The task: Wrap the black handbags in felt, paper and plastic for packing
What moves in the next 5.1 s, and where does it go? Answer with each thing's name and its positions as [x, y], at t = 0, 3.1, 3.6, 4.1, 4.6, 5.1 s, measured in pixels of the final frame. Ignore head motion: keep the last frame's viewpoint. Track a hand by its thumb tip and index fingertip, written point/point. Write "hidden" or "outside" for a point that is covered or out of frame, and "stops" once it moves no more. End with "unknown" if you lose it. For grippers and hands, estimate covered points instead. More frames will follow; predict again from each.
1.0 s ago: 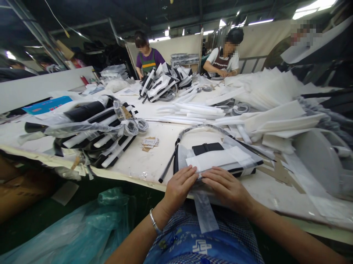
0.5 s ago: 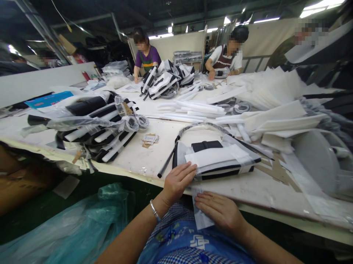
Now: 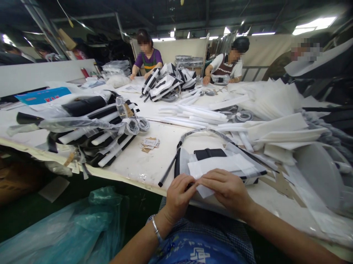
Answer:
black handbag in white wrapping: [215, 167] hidden hidden [210, 165] [205, 169] [205, 168]
translucent white wrapping strip: [204, 186] hidden hidden [199, 172] [196, 173] [198, 176]
right hand: [208, 184]/[197, 183] outside outside unknown

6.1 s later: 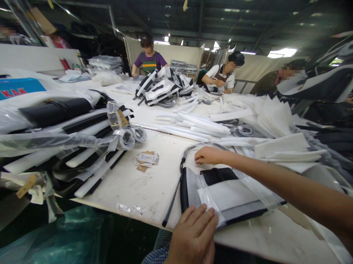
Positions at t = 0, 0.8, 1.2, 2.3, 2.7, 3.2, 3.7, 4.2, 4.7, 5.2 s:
black handbag in white wrapping: [226, 194] [227, 196] [223, 199] [221, 201] [232, 190] [245, 198] [264, 210] [260, 237] [266, 244] [269, 241]
translucent white wrapping strip: [210, 204] [211, 205] [216, 210] hidden hidden hidden hidden hidden hidden hidden
coiled strap in plastic: [244, 131] [244, 131] [244, 131] [244, 131] [244, 131] [233, 125] [264, 144] [235, 139] [246, 134] [243, 138]
left hand: [207, 232]/[220, 217] [212, 232]/[221, 217] [216, 243]/[227, 235] [212, 183]/[183, 156] [219, 205]/[192, 168] unknown
right hand: [195, 170]/[195, 167] [197, 186]/[192, 173] [196, 169]/[195, 173] [246, 192]/[238, 173] [255, 137]/[250, 136] [241, 125]/[245, 124] [293, 156]/[283, 145] [264, 165]/[251, 147] [263, 158]/[249, 140] [258, 162]/[251, 137]

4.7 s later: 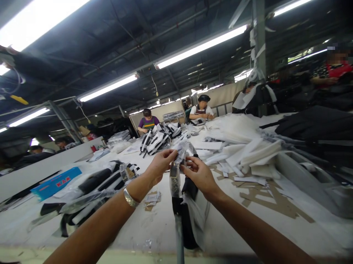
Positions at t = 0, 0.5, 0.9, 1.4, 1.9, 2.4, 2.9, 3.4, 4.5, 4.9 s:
black handbag in white wrapping: [190, 208] [192, 206] [190, 196] [186, 200] [183, 203] [182, 207] [182, 206] [183, 210] stops
coiled strap in plastic: [185, 156] [183, 159] [178, 159] [177, 163] [181, 165] [189, 161] [187, 160] [191, 163] [193, 162] [193, 161]
brown and white cardboard strip: hidden hidden [250, 197] [251, 198] [225, 183] [196, 172] [202, 179] [185, 164] [183, 161] [182, 162]
left hand: [182, 151]/[180, 156] [181, 155]/[181, 165] [174, 153]/[174, 164] [173, 157]/[174, 168] [178, 159]/[182, 167] [189, 163]/[191, 165] [186, 162]/[187, 165] [190, 168]/[192, 169] [192, 166]/[188, 163] [190, 166]/[185, 165]
right hand: [181, 166]/[183, 159] [178, 169]/[180, 158] [240, 189]/[241, 191] [261, 206]/[263, 202] [220, 179]/[222, 187] [186, 169]/[188, 171] [192, 173]/[198, 180] [187, 177]/[186, 176] [197, 159]/[191, 166] [196, 170]/[191, 165]

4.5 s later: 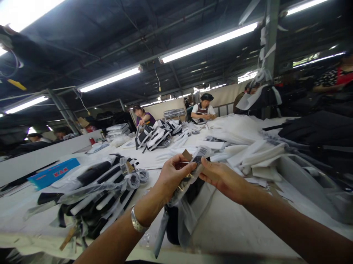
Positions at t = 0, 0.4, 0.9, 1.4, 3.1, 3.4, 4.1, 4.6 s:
black handbag in white wrapping: [188, 209] [186, 208] [187, 213] [191, 220] [195, 199] [194, 201] [188, 215] [185, 214]
brown and white cardboard strip: [189, 158] [188, 158] [195, 165] [192, 166] [190, 163] [190, 163] [199, 168] [197, 171]
left hand: [198, 164]/[193, 160] [196, 163]/[190, 162] [195, 167]/[196, 164] [188, 173]/[191, 161] [198, 168]/[192, 163] [198, 168]/[191, 163] [200, 174]/[197, 169] [199, 179]/[195, 172]
right hand: [203, 157]/[196, 163] [203, 168]/[196, 162] [199, 162]/[195, 163] [194, 165]/[194, 167] outside unknown

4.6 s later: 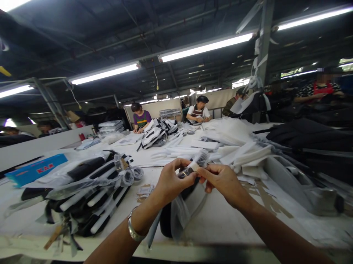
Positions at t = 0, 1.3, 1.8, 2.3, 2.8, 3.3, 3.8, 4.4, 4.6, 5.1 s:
black handbag in white wrapping: [182, 205] [185, 201] [183, 204] [183, 204] [183, 204] [183, 204] [183, 204] [183, 204] [183, 204] [188, 200]
coiled strap in plastic: [200, 158] [205, 159] [199, 219] stops
brown and white cardboard strip: [194, 167] [201, 161] [201, 205] [201, 205] [201, 205] hidden hidden hidden hidden hidden
brown hang tag with string: hidden [145, 193] [145, 193] [143, 189] [142, 185] [169, 176] [194, 196] [208, 200] [219, 218] [203, 235]
left hand: [196, 174]/[192, 167] [182, 165]/[179, 150] [139, 184]/[138, 182] [139, 189]/[137, 186] [143, 163]/[144, 168] [173, 147]/[172, 150] [203, 165]/[203, 166] [215, 175]/[221, 174] [210, 173]/[213, 170] [185, 187]/[187, 191]
right hand: [196, 168]/[199, 179] [201, 158]/[208, 145] [213, 179]/[213, 165] [205, 199]/[198, 190] [175, 175]/[171, 174] [165, 172]/[163, 167] [191, 197]/[190, 193] [199, 204]/[192, 190] [211, 195]/[204, 193] [191, 200]/[186, 216]

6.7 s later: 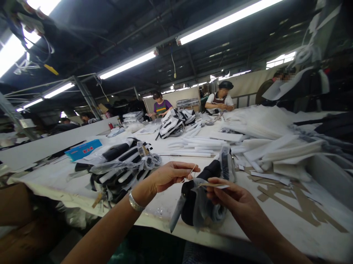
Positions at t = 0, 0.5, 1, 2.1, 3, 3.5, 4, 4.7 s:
black handbag in white wrapping: [204, 192] [204, 192] [204, 192] [204, 192] [200, 185] [193, 178] [170, 150] [114, 152]
coiled strap in plastic: [217, 213] [217, 213] [217, 213] [217, 213] [190, 164] [168, 167] hidden hidden
brown hang tag with string: [215, 186] [197, 180] [192, 185] [195, 212] [181, 188] [167, 184] [127, 158] [66, 163]
left hand: [194, 174]/[198, 169] [196, 170]/[198, 169] [189, 175]/[201, 156] [203, 240]/[217, 233] [192, 198]/[187, 195] [180, 193]/[180, 190] [141, 165]/[145, 163] [97, 155]/[96, 157]
right hand: [215, 189]/[208, 180] [199, 175]/[195, 177] [196, 175]/[188, 168] [216, 184]/[210, 176] [224, 151]/[210, 153] unknown

